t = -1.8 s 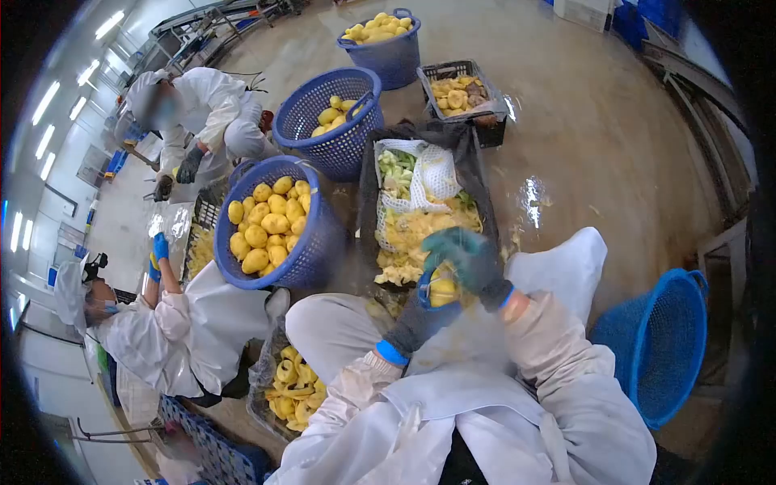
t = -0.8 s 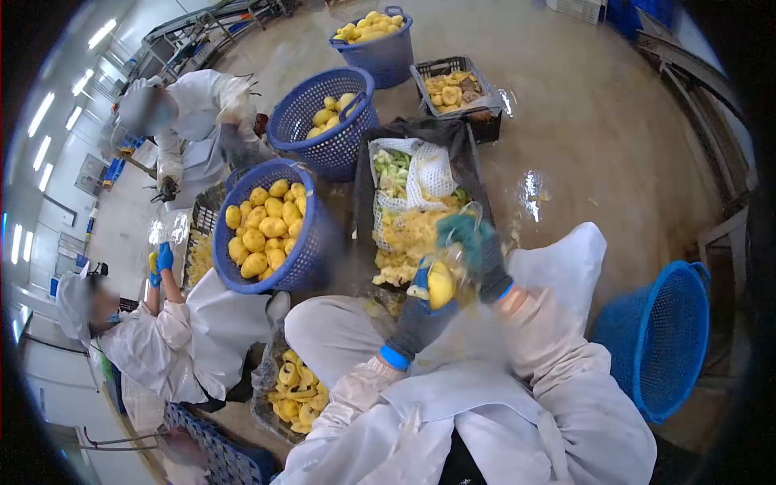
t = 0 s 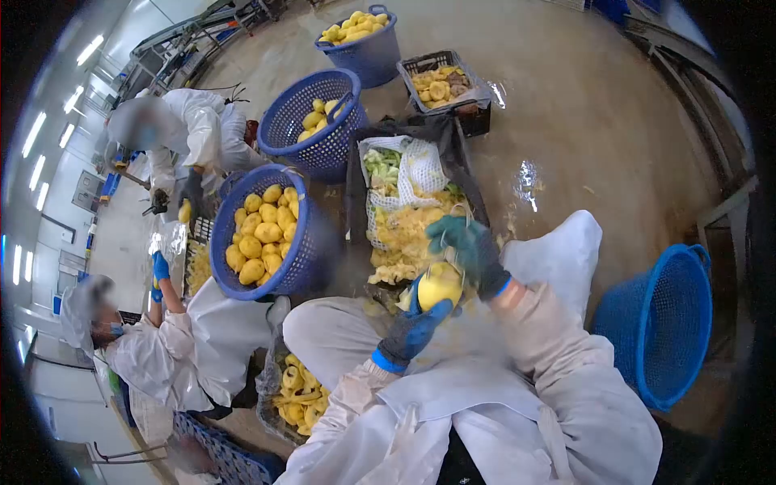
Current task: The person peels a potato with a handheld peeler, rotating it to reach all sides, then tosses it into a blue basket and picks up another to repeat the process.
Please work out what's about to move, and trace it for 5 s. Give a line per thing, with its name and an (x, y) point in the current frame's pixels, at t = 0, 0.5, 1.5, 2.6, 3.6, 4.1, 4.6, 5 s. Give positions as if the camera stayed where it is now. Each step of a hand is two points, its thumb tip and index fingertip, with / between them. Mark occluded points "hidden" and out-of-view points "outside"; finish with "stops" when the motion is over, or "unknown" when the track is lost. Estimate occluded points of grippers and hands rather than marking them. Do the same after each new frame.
metal wire peeler: (457, 245) (474, 228) (460, 252) (468, 239) (480, 237) (468, 247) (459, 250) (491, 232)
left hand: (447, 306)/(442, 275) (431, 302)/(435, 275) (435, 310)/(445, 287) (438, 306)/(449, 288) (414, 270)/(432, 265) (441, 290)/(433, 268) (449, 289)/(437, 268) (459, 300)/(439, 267)
right hand: (448, 229)/(440, 235) (465, 207)/(456, 217) (459, 224)/(448, 232) (460, 224)/(454, 227) (474, 225)/(463, 219) (478, 225)/(463, 226) (474, 219)/(464, 218) (487, 216)/(472, 211)

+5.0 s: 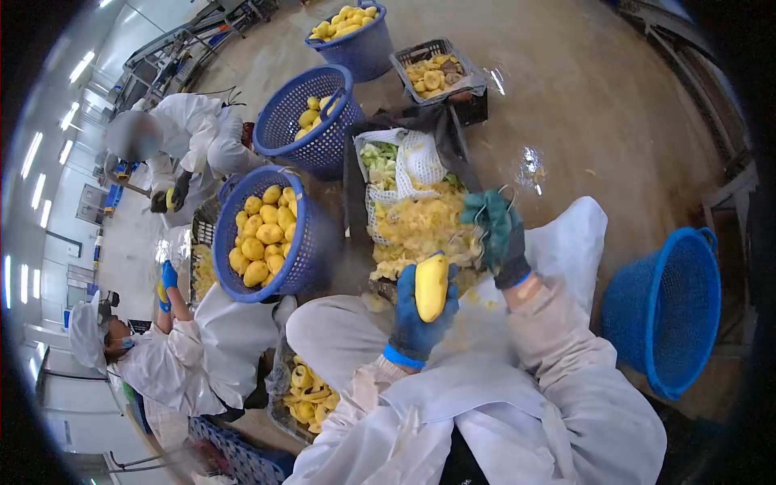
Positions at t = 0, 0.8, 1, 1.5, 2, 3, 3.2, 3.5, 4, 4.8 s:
metal wire peeler: (489, 224) (485, 230) (457, 256) (457, 251) (459, 245) (461, 245) (483, 228) (481, 233) (458, 250) (459, 250)
left hand: (457, 296)/(435, 263) (415, 261)/(435, 258) (415, 260)/(442, 257) (453, 296)/(434, 256) (437, 282)/(438, 263) (457, 296)/(443, 259) (452, 291)/(432, 253) (423, 282)/(429, 258) (436, 281)/(427, 267) (437, 278)/(433, 260)
right hand: (483, 208)/(467, 203) (470, 223)/(459, 217) (464, 227)/(454, 226) (460, 225)/(448, 225) (456, 222)/(445, 226) (454, 227)/(442, 227) (469, 213)/(456, 212) (471, 223)/(458, 223) (459, 232)/(449, 229) (458, 234)/(448, 230)

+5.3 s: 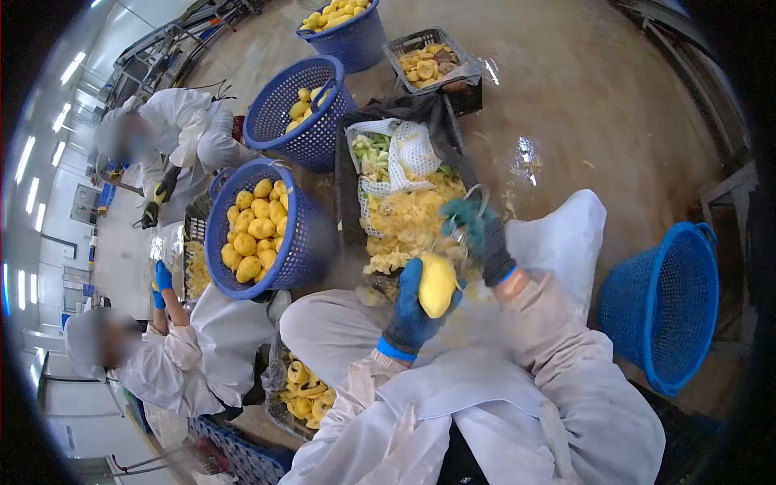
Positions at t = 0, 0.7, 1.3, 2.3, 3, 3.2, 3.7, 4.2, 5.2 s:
metal wire peeler: (464, 224) (468, 225) (450, 239) (452, 246) (467, 227) (442, 254) (448, 241) (436, 236) (449, 210)
left hand: (440, 287)/(434, 259) (447, 287)/(417, 248) (426, 287)/(438, 257) (409, 262)/(431, 254) (410, 264)/(437, 256) (415, 266)/(438, 258) (416, 261)/(434, 253) (409, 257)/(434, 257) (275, 219)/(267, 214)
right hand: (464, 205)/(453, 211) (466, 205)/(453, 209) (450, 213)/(438, 220) (459, 229)/(439, 233) (463, 220)/(449, 221) (464, 213)/(441, 219) (461, 202)/(443, 210) (448, 204)/(432, 204) (444, 197)/(438, 197)

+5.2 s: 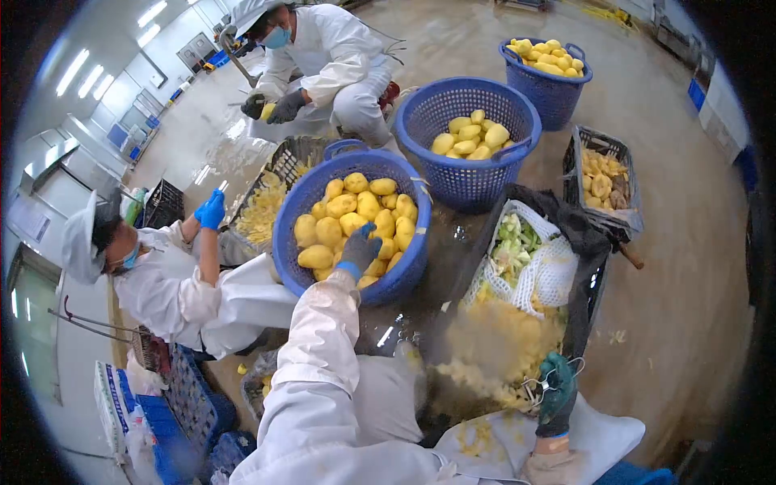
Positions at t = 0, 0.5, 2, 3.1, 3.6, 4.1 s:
metal wire peeler: (553, 381) (549, 374) (575, 419) (544, 426) (540, 443) (562, 434)
small oval yellow potato: hidden hidden (487, 466) (498, 464) (491, 448) (492, 445)
left hand: (382, 241)/(376, 227) (387, 252)/(376, 231) (493, 476)/(505, 444) (494, 464)/(508, 439) (487, 429)/(510, 420) (501, 456)/(504, 420)
right hand: (559, 369)/(552, 360) (551, 365)/(548, 357) (583, 402)/(575, 393) (559, 414)/(552, 407) (557, 428)/(546, 421) (565, 423)/(559, 415)

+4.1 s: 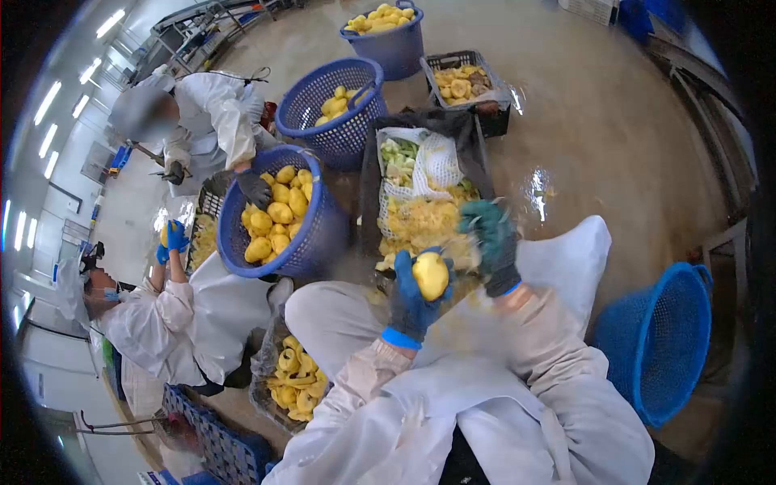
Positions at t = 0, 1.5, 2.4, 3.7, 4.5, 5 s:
metal wire peeler: (483, 230) (494, 235) (467, 251) (471, 245) (499, 234) (473, 249)
small oval yellow potato: (430, 275) (434, 273) (446, 280) stops
left hand: (442, 278)/(427, 251) (422, 260)/(438, 256) (424, 258)/(448, 251) (441, 273)/(432, 248) (424, 263)/(448, 256) (449, 279)/(456, 261)
right hand: (473, 217)/(466, 217) (486, 220)/(470, 222) (477, 226)/(463, 228) (483, 218)/(473, 222) (490, 216)/(478, 220) (481, 228)/(467, 227)

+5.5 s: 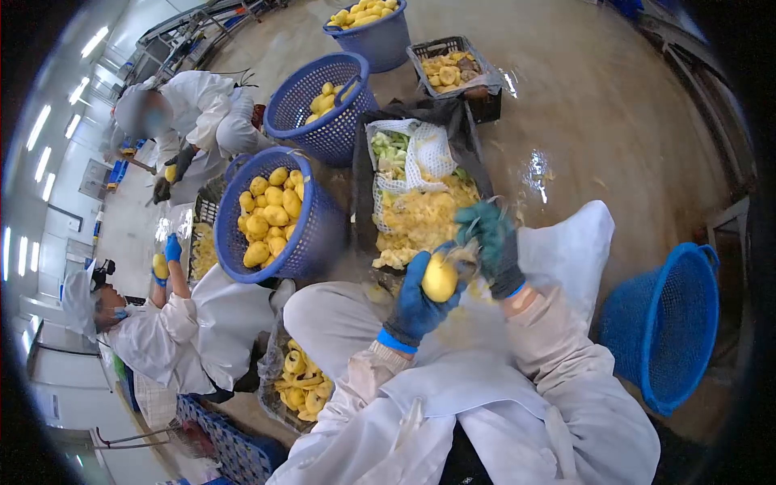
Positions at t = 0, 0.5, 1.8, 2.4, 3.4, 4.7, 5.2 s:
metal wire peeler: (475, 236) (467, 238) (456, 253) (458, 246) (452, 246) (484, 231) (487, 229)
left hand: (433, 266)/(443, 253) (443, 265)/(436, 242) (451, 283)/(425, 252) (455, 278)/(418, 251) (432, 261)/(423, 236) (462, 289)/(438, 253) (459, 284)/(427, 250)

